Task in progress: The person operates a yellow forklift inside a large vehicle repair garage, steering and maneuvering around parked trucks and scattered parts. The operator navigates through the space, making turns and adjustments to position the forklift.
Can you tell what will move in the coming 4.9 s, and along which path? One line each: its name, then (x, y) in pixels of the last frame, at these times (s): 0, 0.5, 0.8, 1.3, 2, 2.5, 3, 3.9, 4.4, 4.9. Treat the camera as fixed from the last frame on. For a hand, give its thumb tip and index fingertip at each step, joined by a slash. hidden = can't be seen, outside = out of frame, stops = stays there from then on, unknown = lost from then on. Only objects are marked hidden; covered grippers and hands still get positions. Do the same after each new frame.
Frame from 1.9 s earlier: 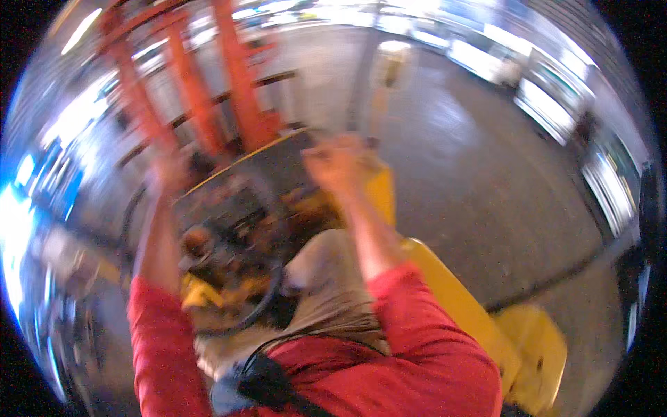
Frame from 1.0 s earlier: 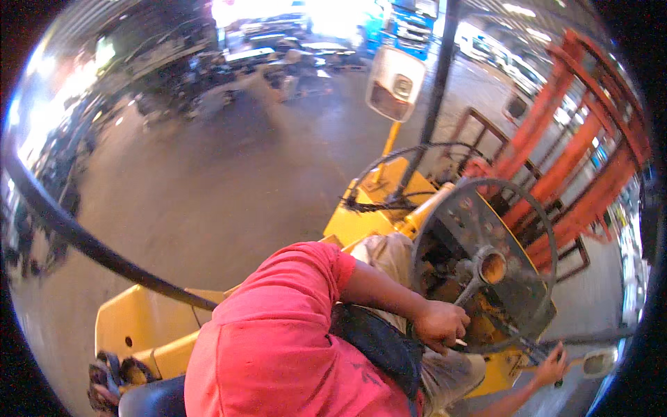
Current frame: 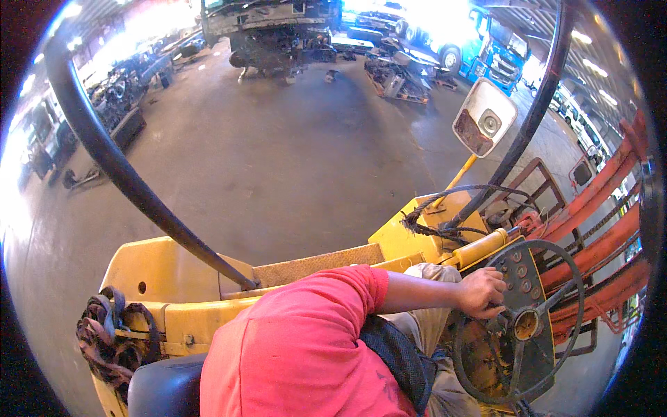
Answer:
black steering wheel: (521, 323) (522, 324) (523, 329) (523, 332) (525, 337) (525, 340) (526, 341) (528, 349) (529, 359) (530, 365)
yellow forklift with orange mast: (443, 292) (449, 293) (453, 299) (459, 306) (465, 313) (468, 319) (470, 323) (497, 345) (500, 357) (500, 366)
left hand: (498, 311)/(487, 303) (498, 313)/(486, 304) (497, 319)/(486, 311) (496, 322)/(487, 314) (500, 328)/(489, 320) (501, 332)/(490, 325) (501, 335)/(491, 329) (503, 345)/(493, 342) (504, 356)/(495, 353) (506, 366)/(498, 363)
right hand: (549, 416)/outside (548, 415)/outside outside (548, 413)/outside (549, 411)/outside (548, 409)/(546, 415) (548, 406)/(548, 411) (548, 401)/(546, 407) (549, 399)/(548, 403) (551, 393)/(551, 397)

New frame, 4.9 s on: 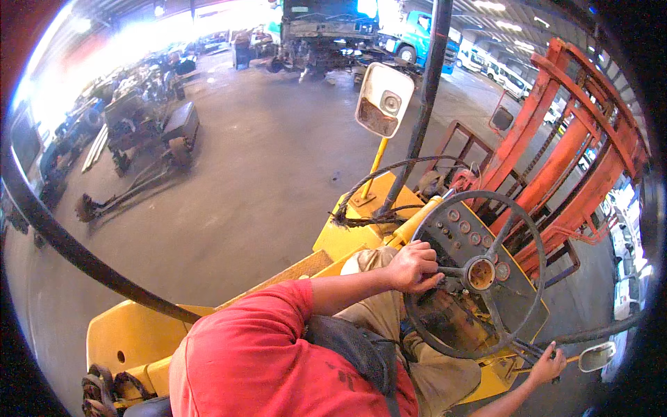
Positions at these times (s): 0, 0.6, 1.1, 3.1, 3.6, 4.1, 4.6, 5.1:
black steering wheel: (476, 273) (486, 287) (494, 298) (509, 305) (508, 292) (496, 268) (502, 279) (520, 331)
yellow forklift with orange mast: (429, 277) (442, 292) (453, 307) (435, 320) (430, 314) (417, 297) (432, 310) (517, 345)
left hand: (439, 277)/(424, 274) (451, 293)/(438, 292) (462, 306)/(447, 306) (475, 339)/(476, 326) (519, 350)/(519, 345) (551, 276)/(550, 262) (560, 265)/(556, 247) (571, 307)/(566, 294)

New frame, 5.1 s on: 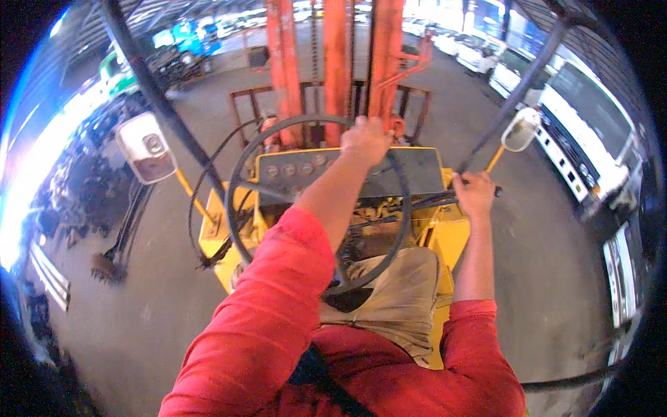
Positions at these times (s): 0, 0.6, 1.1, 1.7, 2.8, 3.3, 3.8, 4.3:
black steering wheel: (318, 205) (457, 297) (352, 258) (327, 266) (344, 255) (345, 255) (352, 262) (376, 259)
yellow forklift with orange mast: (333, 224) (496, 302) (424, 283) (298, 312) (280, 327) (280, 328) (282, 331) (301, 329)
left hand: (392, 134)/(373, 126) (506, 221)/(488, 214) (389, 147)/(370, 148) (279, 167)/(274, 170) (298, 185)/(281, 163) (295, 186)/(279, 160) (307, 190)/(288, 160) (338, 181)/(316, 155)
right hand: (454, 176)/(459, 178) (542, 249)/(542, 248) (496, 213)/(502, 220) (505, 225)/(520, 226) (507, 213)/(526, 217) (505, 214)/(525, 212) (512, 225)/(529, 223) (520, 220)/(535, 220)

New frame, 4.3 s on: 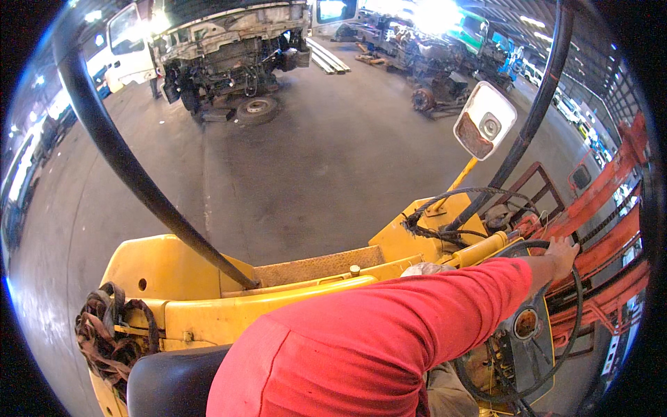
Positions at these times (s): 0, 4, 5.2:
black steering wheel: (521, 322) (495, 403) (489, 415)
yellow forklift with orange mast: (443, 292) (402, 358) outside
left hand: (565, 269)/(573, 245) (505, 346)/(504, 335) (484, 349)/(479, 342)

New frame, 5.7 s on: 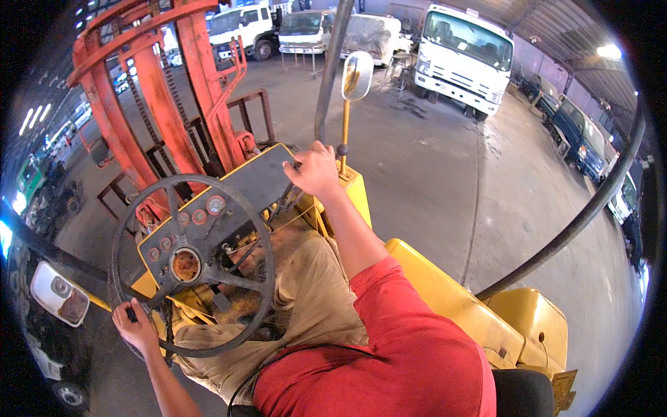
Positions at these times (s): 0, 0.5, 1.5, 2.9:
black steering wheel: (190, 266) (186, 269) (204, 288) (289, 373)
yellow forklift with orange mast: (261, 255) (268, 261) (287, 275) (316, 385)
left hand: (132, 301)/(130, 307) (126, 301)/(125, 307) (147, 328)/(144, 333) outside
right hand: (286, 166)/(300, 167) (281, 168)/(294, 169) (308, 184)/(321, 186) (428, 226)/(431, 221)

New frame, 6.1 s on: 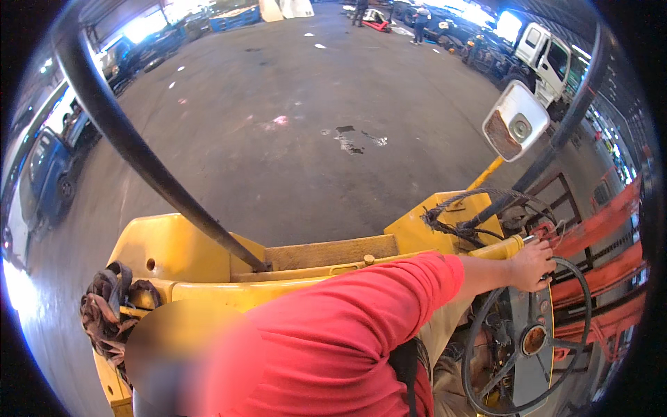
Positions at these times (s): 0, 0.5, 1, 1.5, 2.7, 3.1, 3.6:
black steering wheel: (529, 339) (520, 349) (492, 354) (492, 364) (479, 375) (488, 367) (496, 361)
yellow forklift with orange mast: (450, 300) (469, 315) (471, 377) (475, 392) (423, 345) (420, 333) (418, 332)
left hand: (544, 280)/(549, 266) (549, 280)/(548, 267) (587, 309)/(587, 291) outside (529, 294)/(527, 278) (575, 336)/(577, 306) outside/(545, 411)

